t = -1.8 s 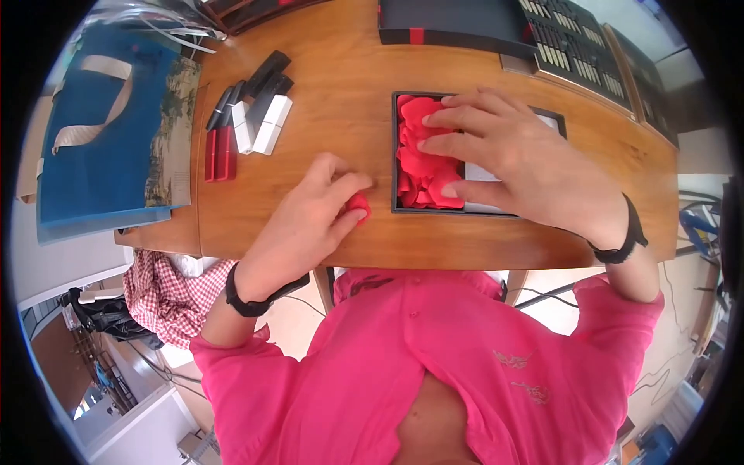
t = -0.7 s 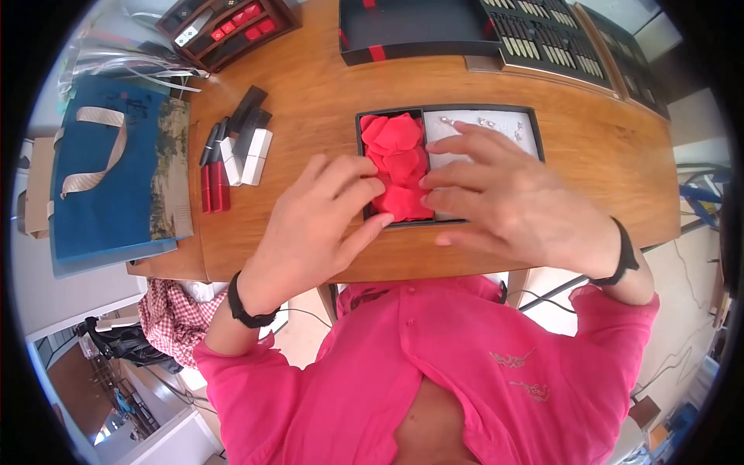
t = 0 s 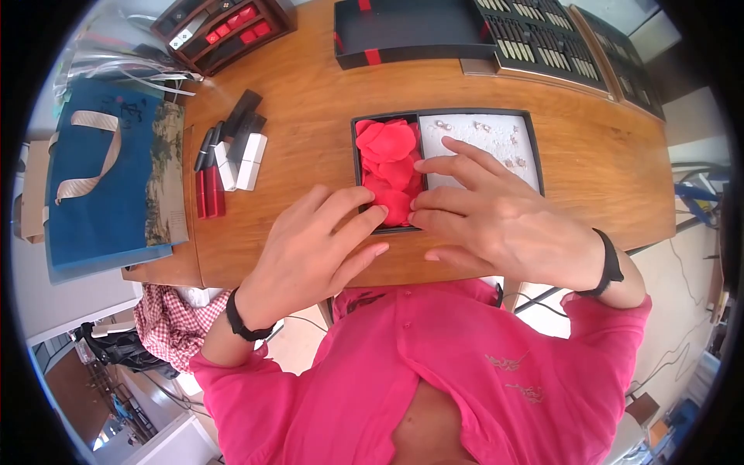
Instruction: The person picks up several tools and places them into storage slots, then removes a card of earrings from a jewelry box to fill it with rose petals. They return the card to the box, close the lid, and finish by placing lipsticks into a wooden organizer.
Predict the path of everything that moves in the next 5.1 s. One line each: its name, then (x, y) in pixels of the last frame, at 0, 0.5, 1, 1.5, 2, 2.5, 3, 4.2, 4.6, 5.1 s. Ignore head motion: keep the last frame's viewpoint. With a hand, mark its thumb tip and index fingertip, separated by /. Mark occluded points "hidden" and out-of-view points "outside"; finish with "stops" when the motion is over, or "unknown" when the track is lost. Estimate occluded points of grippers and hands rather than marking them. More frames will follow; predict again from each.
left hand: (373, 247)/(378, 213) (379, 249)/(385, 217) (379, 197)/(380, 149) (368, 225)/(380, 191) (375, 207)/(390, 189) (364, 196)/(380, 176) (381, 233)/(410, 208) (395, 220)/(406, 203) (375, 239)/(377, 214) (375, 236)/(380, 209)
right hand: (439, 254)/(430, 222) (433, 198)/(413, 155) (447, 198)/(427, 158) (538, 173)/(539, 136) (543, 176)/(544, 141) (542, 176)/(543, 142) (541, 178)/(544, 142) (538, 179)/(539, 147) (541, 185)/(542, 148) (537, 185)/(538, 148)

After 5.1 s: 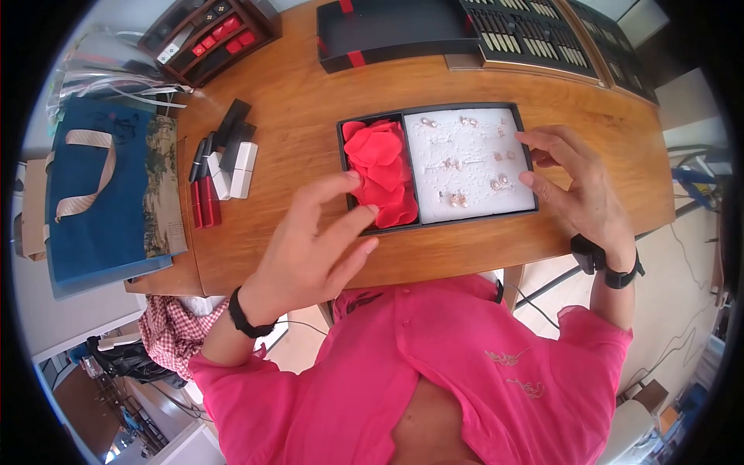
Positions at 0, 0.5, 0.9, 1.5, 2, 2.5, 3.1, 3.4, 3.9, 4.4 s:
black box lid with red ribbon: (395, 33) (395, 33) (395, 33) (395, 33) (395, 33) (397, 30) (387, 13) (392, 10) (427, 63) (440, 142)
left hand: (365, 237)/(367, 211) (351, 212)/(361, 189) (364, 238)/(373, 210) (379, 240)/(384, 224) (378, 238)/(383, 218) (325, 27)/(316, 48) (288, 27)/(276, 8) (277, 32)/outside (307, 99)/(297, 42) (315, 182)/(357, 133)
right hand: (527, 177)/(526, 140) (525, 176)/(524, 139) (526, 177)/(526, 138) (521, 224)/(533, 137) (522, 196)/(526, 123) (449, 2)/(474, 8) outside outside (539, 70)/(533, 15) (557, 171)/(533, 116)

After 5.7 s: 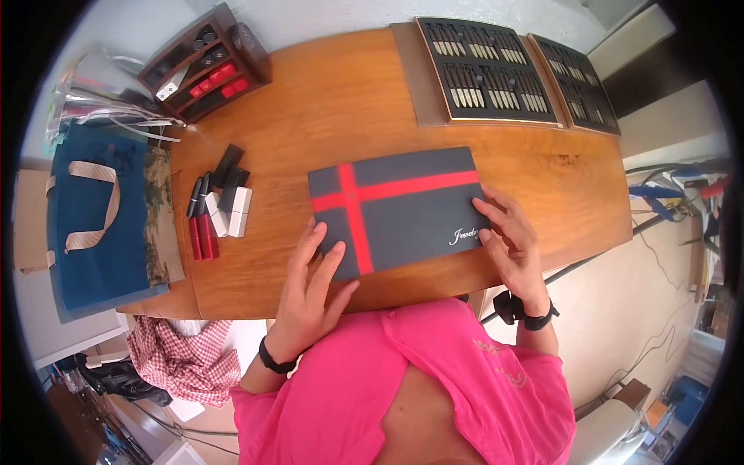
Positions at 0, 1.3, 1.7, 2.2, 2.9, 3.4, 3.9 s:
left hand: (349, 283)/(342, 243) (326, 209)/(308, 176) (327, 209)/(309, 176) (327, 210)/(310, 179) (333, 212)/(311, 179) (360, 267)/(322, 202) (344, 260)/(312, 199)
right hand: (486, 234)/(478, 204) (460, 202)/(475, 166) (463, 201)/(474, 167) (464, 198)/(474, 165) (470, 196)/(468, 168) (477, 207)/(473, 186) (473, 203)/(466, 181)

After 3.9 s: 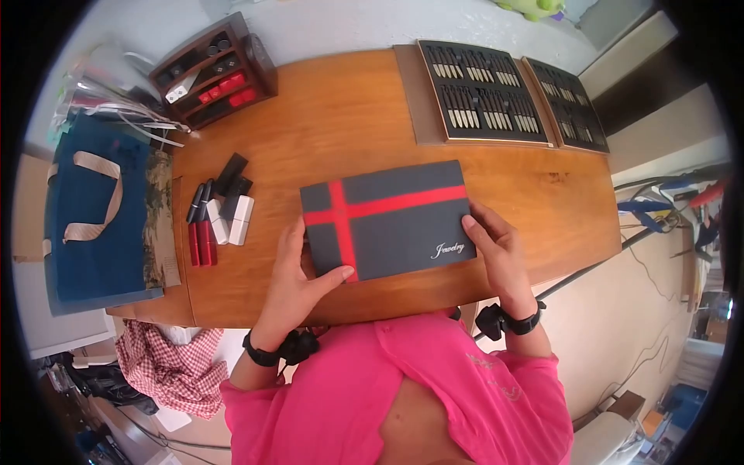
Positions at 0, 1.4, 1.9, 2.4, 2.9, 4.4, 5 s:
black jewelry box base: (388, 226) (372, 86) (371, 82) (375, 78) (359, 76) stops
black box lid with red ribbon: (388, 219) (374, 67) (367, 67) (368, 64) (359, 64) stops
black bullet-shaped lipstick: (195, 202) (195, 202) (195, 202) (195, 202) (195, 202) (187, 159) (151, 100)
black bullet-shaped lipstick: (205, 199) (205, 199) (205, 199) (205, 199) (205, 199) (192, 155) (196, 76)
left hand: (346, 269)/(316, 209) (328, 68)/(334, 64) (325, 68)/(331, 63) (336, 68)/(305, 69) (130, 256)/(125, 242) (193, 170)/(184, 160) (150, 100)/(159, 95)
right hand: (469, 217)/(462, 197) (426, 73)/(422, 68) (426, 57)/(424, 60) (426, 57)/(425, 61) (372, 113)/(366, 107) (195, 161)/(199, 163) (193, 66)/(188, 75)

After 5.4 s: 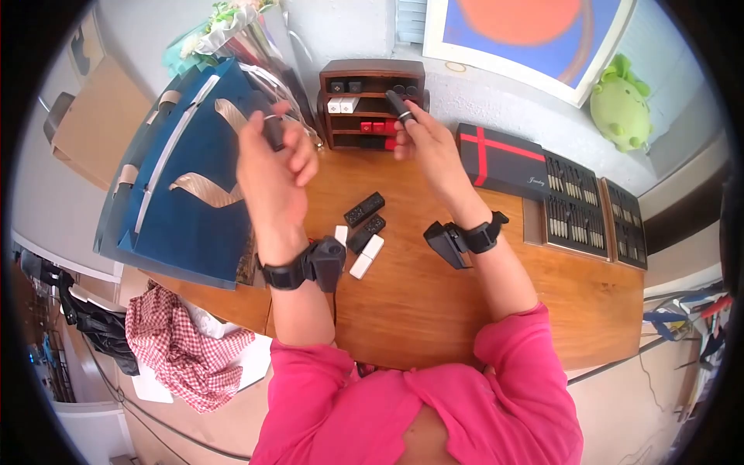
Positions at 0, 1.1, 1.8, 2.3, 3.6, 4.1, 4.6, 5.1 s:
black bullet-shaped lipstick: (273, 128) (344, 104) (361, 107) (382, 96) hidden (367, 88) stops
black bullet-shaped lipstick: (401, 110) (386, 89) hidden hidden hidden (382, 89) stops
white square lipstick: (367, 256) (367, 256) (367, 256) (367, 256) (366, 255) (393, 189) (392, 164) (372, 112)
left hand: (263, 113)/(289, 106) (337, 94)/(367, 107) (352, 101)/(368, 134) (317, 93)/(332, 95) (197, 142)/(229, 104) (365, 215)/(367, 142) (356, 172)/(350, 140) (207, 153)/(226, 131)
right hand: (411, 118)/(408, 101) (375, 95)/(389, 92) (364, 133)/(363, 103) (379, 106)/(386, 85) (383, 249)/(372, 238) (401, 203)/(401, 178) (391, 177)/(390, 145) (376, 129)/(375, 114)

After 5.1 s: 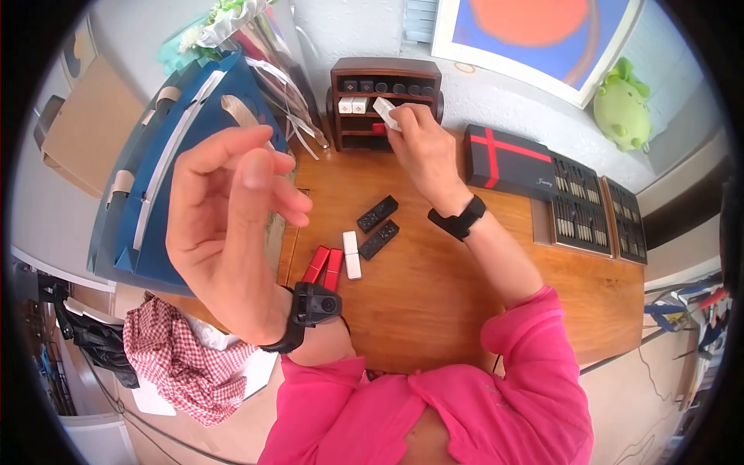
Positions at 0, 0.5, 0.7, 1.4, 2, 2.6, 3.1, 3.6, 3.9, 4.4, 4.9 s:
white square lipstick: (387, 113) (373, 107) stops
white square lipstick: (351, 255) (351, 255) (351, 255) (347, 257) (388, 178) (391, 112) stops
left hand: (232, 155)/(251, 129) (222, 159)/(251, 133) (224, 158)/(256, 134) (139, 221)/(186, 165) (169, 178)/(222, 147) (162, 186)/(211, 152) (167, 186)/(216, 148) (154, 205)/(208, 161) (150, 243)/(199, 169) (207, 322)/(245, 260) (349, 273)/(318, 237)
right hand: (394, 130)/(394, 115) (377, 122)/(382, 105) (379, 123)/(386, 107) (370, 272)/(358, 266) (403, 194)/(394, 172) (397, 127)/(395, 108) (395, 125)/(397, 108) (401, 157)/(395, 144) (408, 204)/(394, 190) (405, 211)/(392, 198) (396, 239)/(382, 211)

